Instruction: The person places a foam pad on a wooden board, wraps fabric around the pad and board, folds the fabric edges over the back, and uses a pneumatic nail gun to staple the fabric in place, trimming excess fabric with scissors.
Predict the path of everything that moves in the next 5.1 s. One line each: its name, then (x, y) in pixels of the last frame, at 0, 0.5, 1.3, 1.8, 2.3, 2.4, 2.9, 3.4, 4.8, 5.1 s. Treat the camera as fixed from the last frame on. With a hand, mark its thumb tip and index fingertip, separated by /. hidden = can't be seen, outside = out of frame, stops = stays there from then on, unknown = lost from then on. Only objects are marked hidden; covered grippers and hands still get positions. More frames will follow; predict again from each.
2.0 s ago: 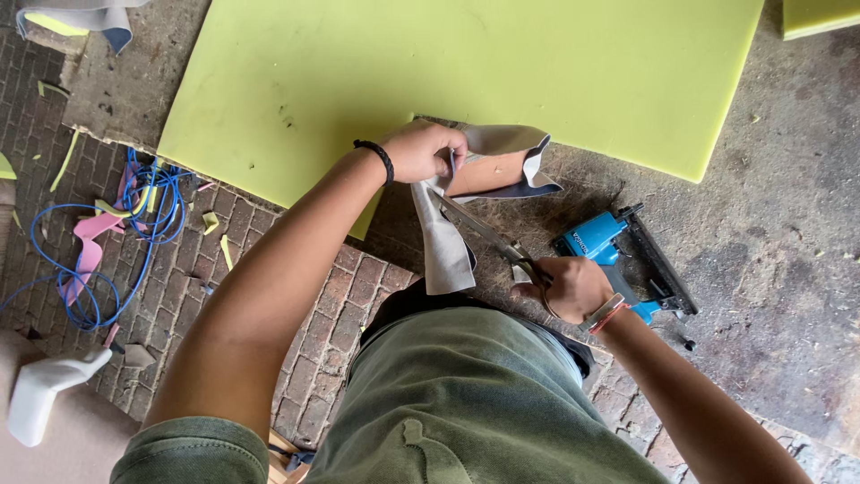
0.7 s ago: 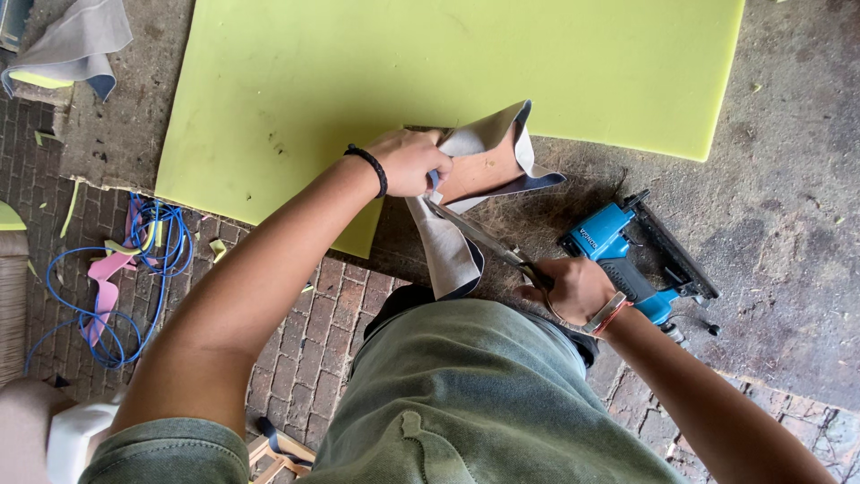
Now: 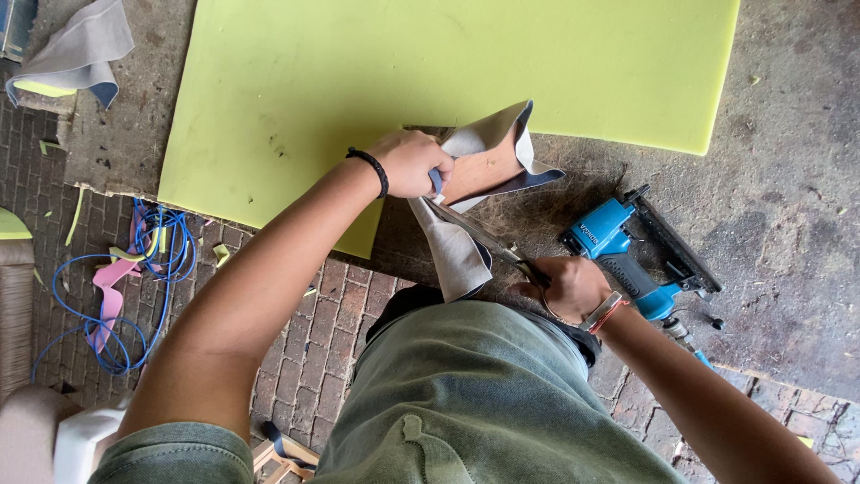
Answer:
fabric-wrapped padded wooden board: (470, 181) (476, 181) (482, 184) (496, 179) (502, 193) (497, 203) (516, 207) (522, 228) (505, 210) (507, 200)
large metal scissors: (505, 251) (510, 253) (602, 254) (700, 132) (690, 165) stops
blue pneumatic nail gun: (634, 251) (634, 251) (634, 251) (634, 251) (634, 251) (634, 251) (634, 251) (634, 251) (639, 259) (497, 272)
left hand: (433, 186)/(438, 186) (439, 182)/(444, 182) (458, 214)/(448, 147) (464, 202)/(467, 172) (472, 219)/(486, 198) (472, 219)/(491, 195) (485, 218)/(497, 187) (477, 233)/(492, 201) (470, 210)/(482, 184) (466, 208)/(478, 182)
right hand: (515, 290)/(533, 284) (516, 295)/(539, 291) (609, 299)/(630, 295) (701, 169)/(725, 136) (491, 221)/(481, 217) (498, 226)/(493, 223) (513, 240)/(506, 226) (494, 239)/(493, 256) (609, 281)/(668, 243) (516, 299)/(520, 263)

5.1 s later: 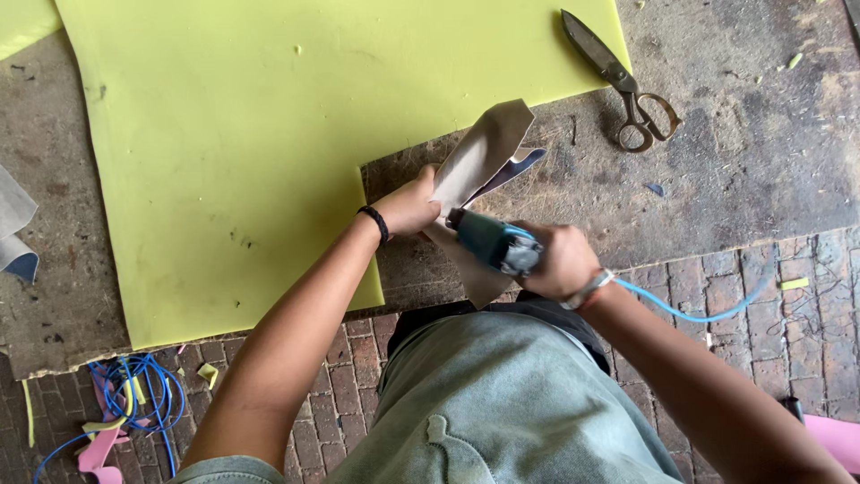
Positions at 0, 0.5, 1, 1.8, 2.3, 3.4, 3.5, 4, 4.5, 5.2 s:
fabric-wrapped padded wooden board: (468, 181) (465, 180) (450, 182) (465, 194) (425, 181) (429, 198) (425, 205) (425, 204) (429, 207) (436, 201)
blue pneumatic nail gun: (500, 242) (475, 233) (494, 215) (499, 232) (595, 164) (607, 183) (607, 183) (607, 183) (607, 183) (539, 250)
left hand: (435, 205)/(434, 178) (438, 203)/(441, 173) (426, 208)/(433, 175) (437, 223)/(444, 191) (399, 217)/(395, 187) (485, 202)/(475, 154) (488, 223)/(463, 159) (475, 240)/(458, 171) (505, 232)/(469, 178) (497, 215)/(480, 167)
right hand: (520, 263)/(508, 230) (489, 260)/(495, 236) (504, 246)/(490, 232) (500, 258)/(503, 258) (585, 196)/(599, 144) (510, 242)/(513, 248) (503, 242)/(511, 251) (479, 228)/(483, 236) (492, 207)/(493, 216) (545, 278)/(559, 271)

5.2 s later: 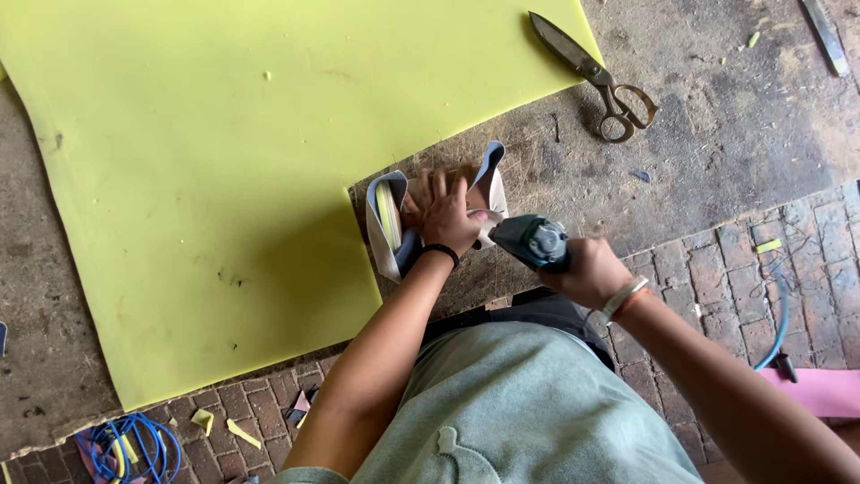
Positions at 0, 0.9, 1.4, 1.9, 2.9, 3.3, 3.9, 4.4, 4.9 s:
fabric-wrapped padded wooden board: (425, 208) (423, 211) (426, 207) (431, 207) (420, 206) (425, 199) (434, 193) (426, 192) (419, 178)
blue pneumatic nail gun: (535, 243) (578, 225) (545, 221) (546, 222) (546, 186) (552, 231) (537, 218) (525, 208) (561, 193)
left hand: (487, 214)/(463, 169) (508, 226)/(481, 224) (496, 216)/(479, 224) (501, 210)/(484, 216) (482, 241)/(472, 236) (488, 209)/(470, 218) (496, 199)/(480, 207) (486, 195)/(475, 200) (462, 198)/(450, 202)
right hand: (543, 270)/(555, 262) (577, 258)/(598, 251) (558, 246)/(570, 235) (561, 247)/(579, 241) (544, 219)/(560, 200) (551, 266)/(572, 264) (537, 251)/(556, 249) (530, 240)/(549, 235) (559, 227)/(576, 216)

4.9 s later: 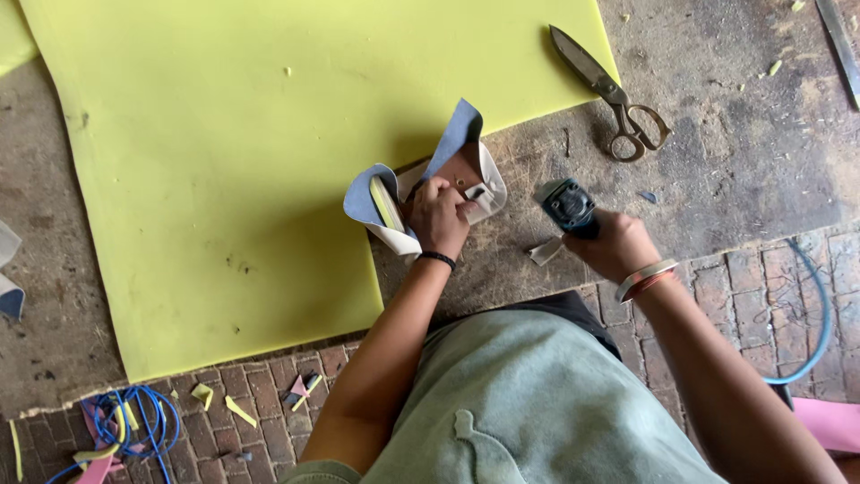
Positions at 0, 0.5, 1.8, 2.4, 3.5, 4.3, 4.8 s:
fabric-wrapped padded wooden board: (430, 181) (426, 179) (441, 172) (445, 175) (502, 151) (528, 126) (542, 132)
large metal scissors: (614, 95) (614, 95) (614, 95) (614, 95) (637, 99) (650, 202) (649, 222)
blue pneumatic nail gun: (570, 208) (520, 207) (492, 214) (483, 216) (615, 238) stops
left hand: (471, 204)/(459, 208) (471, 187)/(453, 188) (407, 171)/(408, 175) (414, 171)/(414, 171) (557, 190)/(556, 186) (574, 175)/(573, 177) (577, 185)/(576, 188)
right hand: (565, 241)/(583, 232) (523, 238)/(536, 229) (497, 241)/(512, 234) (497, 249)/(512, 240) (620, 133)/(646, 140) (632, 247)/(670, 193) (646, 255)/(677, 231)

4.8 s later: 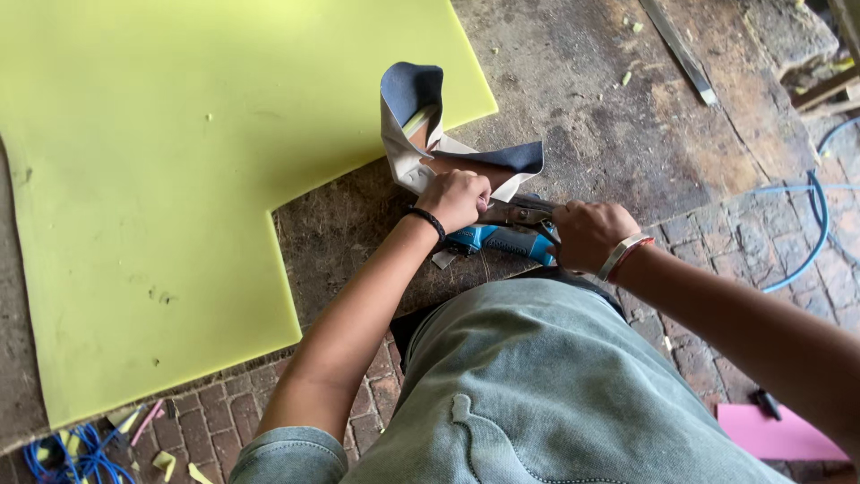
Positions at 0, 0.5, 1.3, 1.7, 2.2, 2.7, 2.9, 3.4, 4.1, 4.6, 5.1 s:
fabric-wrapped padded wooden board: (441, 155) (446, 162) (458, 172) (459, 166) (462, 175) (462, 182) (455, 183) (451, 182) (457, 178) (456, 177) (458, 184)
large metal scissors: (521, 216) (529, 229) (523, 226) (518, 246) (509, 215) (503, 215) (506, 213) (497, 212) (507, 215) (499, 209) (552, 200)
trimmed fabric strip: hidden hidden (412, 216) (526, 250) (496, 157) (466, 139) (446, 171) (440, 177) (435, 188) (434, 190) (438, 167)
left hand: (481, 199)/(480, 201) (494, 210)/(496, 208) (400, 214)/(396, 213) (526, 252)/(522, 242) (500, 154)/(500, 157) (474, 135)/(473, 127) (424, 194)/(441, 179) (423, 195)/(427, 194) (438, 184)/(436, 181) (440, 183)/(437, 182) (442, 171)/(441, 160)
right hand: (548, 255)/(573, 230) (539, 275)/(570, 248) (532, 281)/(561, 263) (509, 275)/(541, 263) (524, 274)/(559, 262) (517, 259)/(545, 249) (523, 264)/(553, 254) (515, 254)/(539, 248) (517, 262)/(555, 254) (528, 237)/(546, 238) (560, 251)/(587, 254)

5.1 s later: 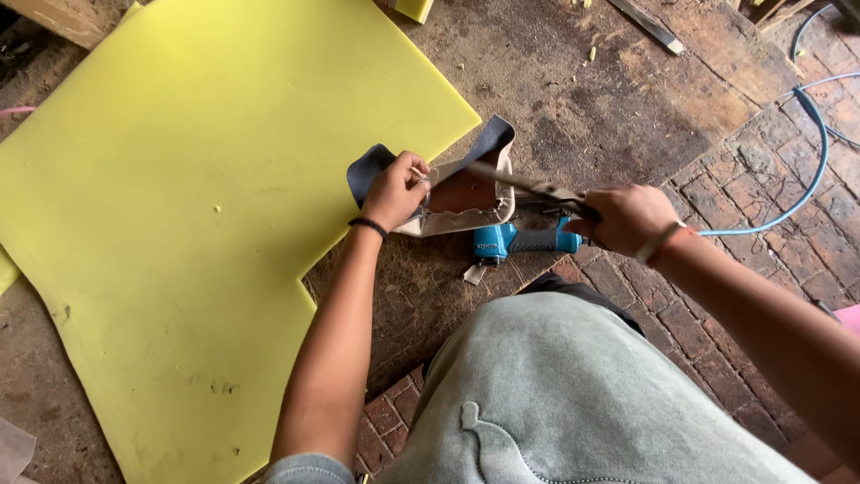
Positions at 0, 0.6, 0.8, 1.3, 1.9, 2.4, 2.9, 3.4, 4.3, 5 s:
fabric-wrapped padded wooden board: (446, 191) (424, 189) (424, 196) (410, 236) (418, 240) (390, 264) (400, 230) (411, 237) (385, 266) (393, 276)
large metal scissors: (540, 188) (585, 111) (578, 95) (415, 3) stops
blue pneumatic nail gun: (524, 234) (524, 234) (524, 234) (524, 234) (524, 234) (524, 234) (524, 234) (524, 234) (514, 220) (428, 237)
trimmed fabric strip: (422, 180) (435, 250) stops
left hand: (427, 183)/(423, 173) (470, 192)/(459, 153) (467, 193)/(454, 149) (393, 244)/(382, 203) (407, 228)/(400, 212) (392, 240)/(372, 248) (386, 239)/(380, 206) (387, 233)/(385, 221) (393, 222)/(378, 202) (401, 238)/(391, 217)
right hand: (566, 228)/(594, 223) (577, 168)/(593, 167) (573, 169)/(583, 159) (472, 178)/(453, 201) (409, 171)/(416, 214) (453, 93)/(461, 133) (400, 170)/(404, 218) (429, 216)/(431, 236) (476, 241)/(478, 214) (450, 242)/(425, 221)

